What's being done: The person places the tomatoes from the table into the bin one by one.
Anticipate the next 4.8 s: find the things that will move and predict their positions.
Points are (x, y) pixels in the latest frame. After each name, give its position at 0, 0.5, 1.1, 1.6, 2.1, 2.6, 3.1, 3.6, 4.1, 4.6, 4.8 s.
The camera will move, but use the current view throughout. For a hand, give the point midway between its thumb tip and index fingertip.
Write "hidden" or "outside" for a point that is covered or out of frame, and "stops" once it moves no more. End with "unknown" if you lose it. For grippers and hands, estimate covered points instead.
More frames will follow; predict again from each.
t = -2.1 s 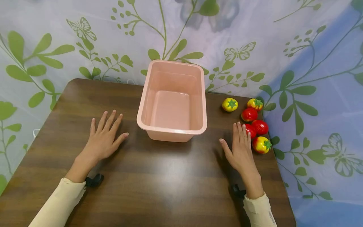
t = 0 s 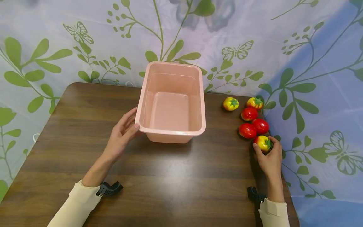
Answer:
yellow-red toy tomato: (262, 143) (264, 139) (239, 116) (207, 110) (192, 115) (183, 123) stops
right hand: (267, 141) (269, 136) (243, 112) (212, 107) (196, 112) (194, 115) (196, 113) (223, 111) (246, 119) (251, 126) (249, 128)

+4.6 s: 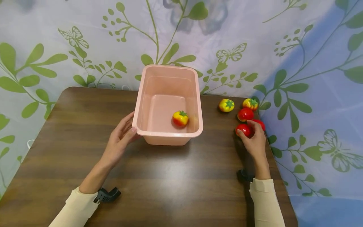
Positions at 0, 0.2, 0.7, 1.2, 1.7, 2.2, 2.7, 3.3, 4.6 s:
red toy tomato: (244, 131) (244, 131) (243, 132) (243, 131) (246, 127) (249, 121) (245, 119) (229, 115) (186, 119)
right hand: (247, 126) (245, 128) (245, 129) (245, 128) (247, 123) (250, 116) (245, 115) (230, 110) (190, 115)

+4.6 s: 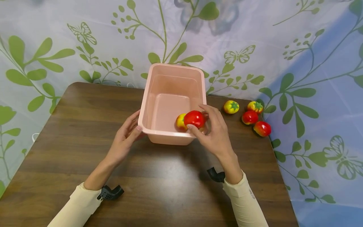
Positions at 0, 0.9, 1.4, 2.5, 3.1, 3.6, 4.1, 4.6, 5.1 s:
red toy tomato: (194, 120) (167, 102) stops
yellow-red toy tomato: (231, 107) (231, 107) (231, 107) (232, 107) (232, 107) (233, 106) (235, 105) (238, 109) (238, 115)
right hand: (196, 116) (201, 115) (221, 107) (236, 103) (234, 104) (235, 104) (237, 102) (241, 105) (241, 112)

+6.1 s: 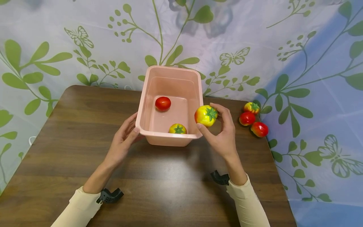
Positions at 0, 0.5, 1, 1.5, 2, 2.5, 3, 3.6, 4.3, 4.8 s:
yellow-red toy tomato: (206, 116) (194, 119) (184, 131) stops
right hand: (208, 115) (195, 119) (195, 119) (207, 114) (237, 107) (246, 111) (248, 112) stops

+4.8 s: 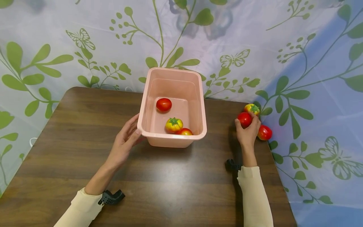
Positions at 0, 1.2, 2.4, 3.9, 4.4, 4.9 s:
red toy tomato: (244, 120) (239, 121) (220, 115) (182, 112) stops
right hand: (246, 116) (241, 118) (222, 114) (196, 115) (205, 115) (237, 114)

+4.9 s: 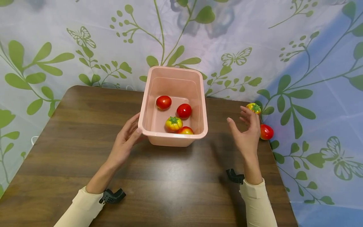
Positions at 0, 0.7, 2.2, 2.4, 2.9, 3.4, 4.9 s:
red toy tomato: (266, 132) (266, 132) (264, 129) (263, 128) (257, 128) (249, 122) (226, 118)
right hand: (238, 114) (262, 119) (269, 126) (268, 125) (260, 124) (252, 119) (229, 116)

